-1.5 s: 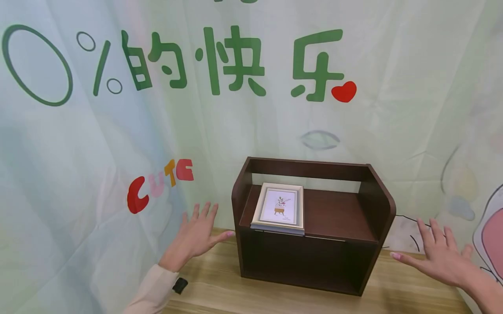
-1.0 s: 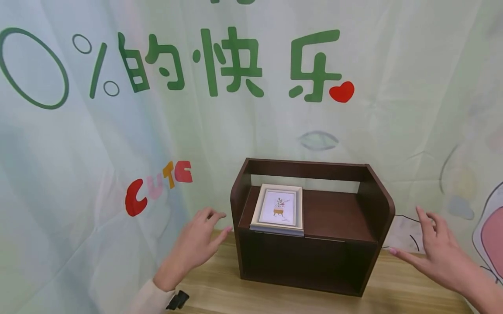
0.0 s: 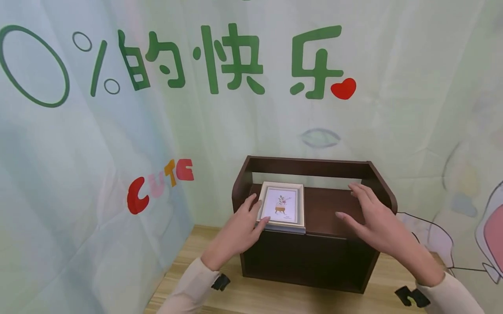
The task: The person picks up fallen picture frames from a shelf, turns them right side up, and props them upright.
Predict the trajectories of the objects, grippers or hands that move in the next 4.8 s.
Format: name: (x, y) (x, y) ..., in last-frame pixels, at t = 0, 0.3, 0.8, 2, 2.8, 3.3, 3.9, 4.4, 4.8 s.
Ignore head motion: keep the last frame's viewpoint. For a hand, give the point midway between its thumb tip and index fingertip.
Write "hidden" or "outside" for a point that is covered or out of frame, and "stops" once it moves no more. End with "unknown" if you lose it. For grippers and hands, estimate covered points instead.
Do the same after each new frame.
cream picture frame with plant print: (280, 205) (280, 205) (280, 205) (281, 206) (283, 201) (285, 197) (285, 190) stops
left hand: (256, 209) (257, 208) (257, 207) (260, 209) (259, 205) (254, 201) (252, 194) stops
right hand: (332, 200) (315, 198) (300, 195) (288, 197) (295, 192) (297, 185) (297, 178) (297, 179) (296, 185)

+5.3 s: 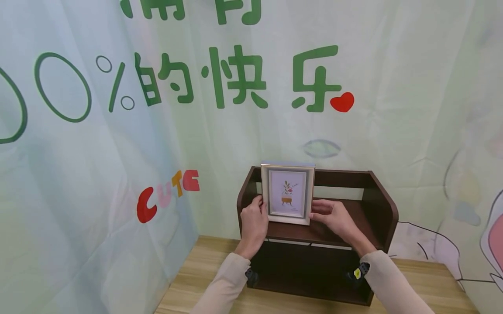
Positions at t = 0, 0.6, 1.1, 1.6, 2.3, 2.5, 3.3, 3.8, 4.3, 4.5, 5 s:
left hand: (256, 198) (258, 196) (263, 189) (271, 186) (278, 187) (278, 187) (272, 180) (281, 178) stops
right hand: (299, 208) (298, 211) (294, 217) (287, 220) (278, 223) (276, 223) (277, 223) (277, 222) (277, 223) (283, 216) (287, 199)

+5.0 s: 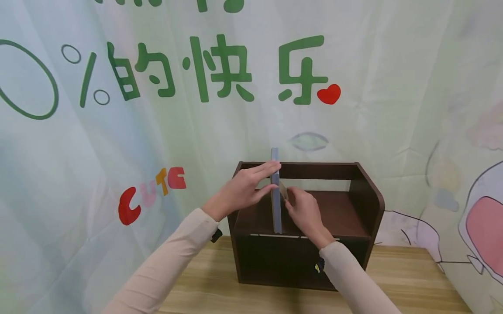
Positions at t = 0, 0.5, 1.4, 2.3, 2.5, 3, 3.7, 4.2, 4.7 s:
cream picture frame with plant print: (276, 190) (280, 190) (298, 193) (298, 190) (297, 191) (298, 191) (298, 192) (295, 191) (288, 191)
left hand: (269, 177) (275, 177) (306, 183) (291, 163) (284, 162) (283, 175) (279, 177) (267, 180) (257, 184)
right hand: (276, 194) (283, 194) (298, 200) (292, 210) (286, 212) (282, 209) (285, 211) (296, 207) (297, 203)

